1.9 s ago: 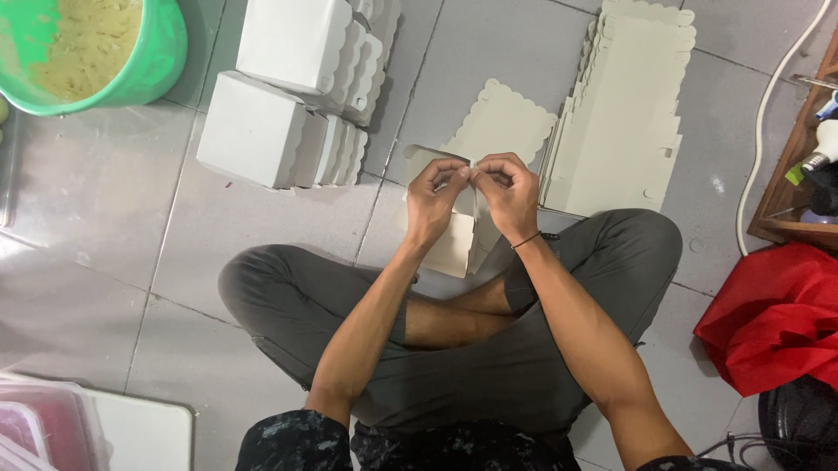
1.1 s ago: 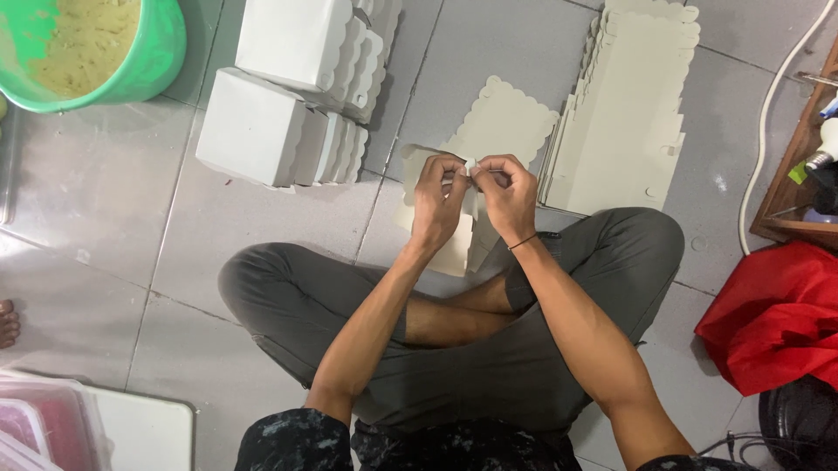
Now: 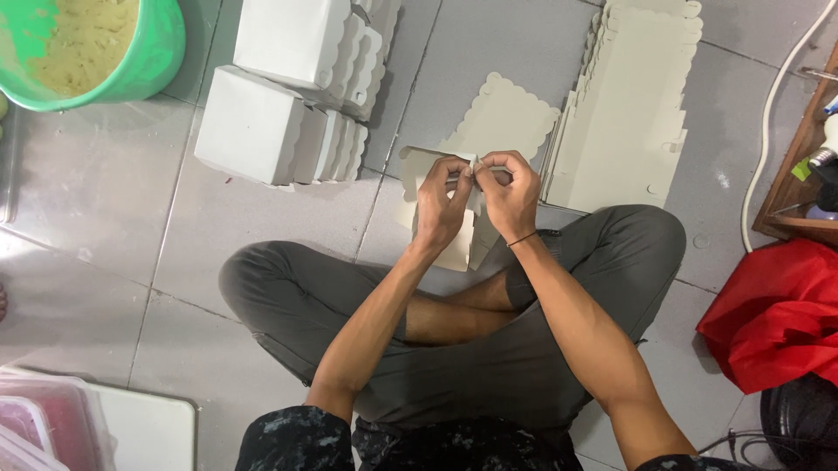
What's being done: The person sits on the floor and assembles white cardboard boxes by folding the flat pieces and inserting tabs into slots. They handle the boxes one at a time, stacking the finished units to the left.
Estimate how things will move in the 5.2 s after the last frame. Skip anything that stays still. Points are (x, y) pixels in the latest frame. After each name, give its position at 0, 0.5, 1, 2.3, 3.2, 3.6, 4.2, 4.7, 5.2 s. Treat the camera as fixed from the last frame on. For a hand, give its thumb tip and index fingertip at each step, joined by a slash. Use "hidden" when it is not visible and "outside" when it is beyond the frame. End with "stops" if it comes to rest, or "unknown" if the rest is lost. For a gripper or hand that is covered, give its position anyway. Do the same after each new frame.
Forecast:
white scalloped cardboard box: (448, 208) (446, 204) (445, 204) (475, 193) (469, 198) stops
left hand: (466, 171)/(470, 167) (460, 163)/(465, 156) (464, 165)/(467, 161) (447, 163)/(457, 148) (456, 165)/(440, 139) (460, 168)/(445, 139) (459, 168)/(444, 142) stops
right hand: (481, 166)/(479, 165) (480, 164)/(475, 159) (464, 169)/(472, 151) (505, 154)/(521, 125) (469, 162)/(471, 161) stops

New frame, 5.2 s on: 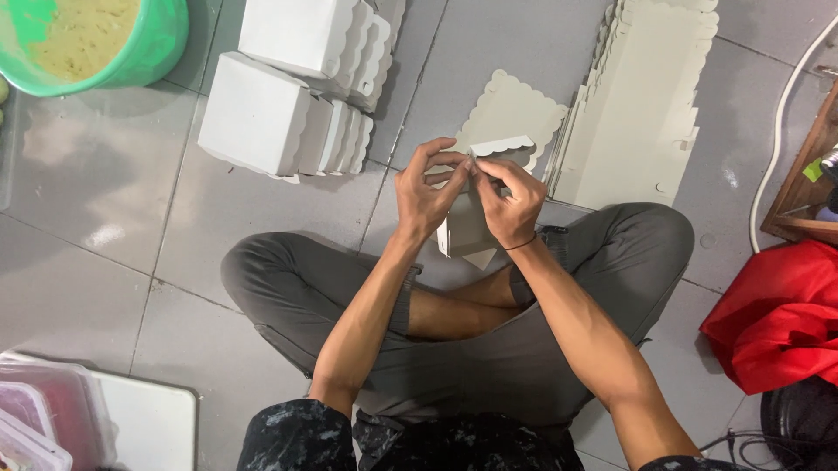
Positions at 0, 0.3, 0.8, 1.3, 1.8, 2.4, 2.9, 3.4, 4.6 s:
white scalloped cardboard box: (471, 195) (471, 196) (478, 195) (476, 200) (470, 193) (479, 177) (475, 171) (474, 154) (470, 134)
left hand: (468, 165)/(454, 140) (469, 168)/(458, 146) (474, 167)/(463, 148) (480, 173)/(478, 147) (431, 157)/(439, 135) (442, 160)/(458, 144) (440, 171)/(442, 159) (454, 160)/(440, 169) (450, 151)/(433, 149)
right hand: (474, 160)/(473, 159) (474, 161)/(473, 163) (483, 164)/(488, 159) (480, 164)/(498, 176) (492, 165)/(489, 167) (516, 149)/(509, 137) (503, 173)/(505, 157) (491, 169)/(500, 164) (494, 156)/(505, 153)

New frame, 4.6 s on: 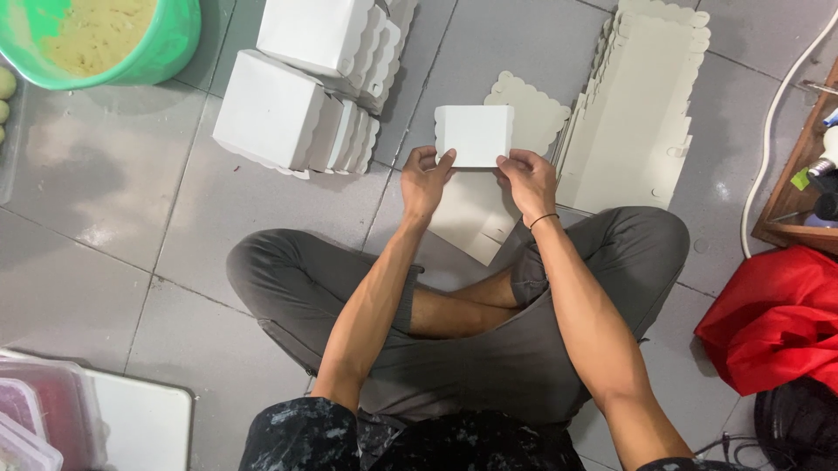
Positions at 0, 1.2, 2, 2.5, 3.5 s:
white scalloped cardboard box: (474, 136) (508, 117) (474, 133) (473, 135) (418, 165)
left hand: (455, 151)/(438, 150) (495, 177)/(483, 145) (483, 163)/(490, 159) (478, 155)/(431, 118) (390, 202)/(342, 169)
right hand: (497, 158)/(507, 155) (530, 132)/(503, 140) (510, 132)/(489, 162) (507, 135)/(500, 126) (535, 134)/(513, 123)

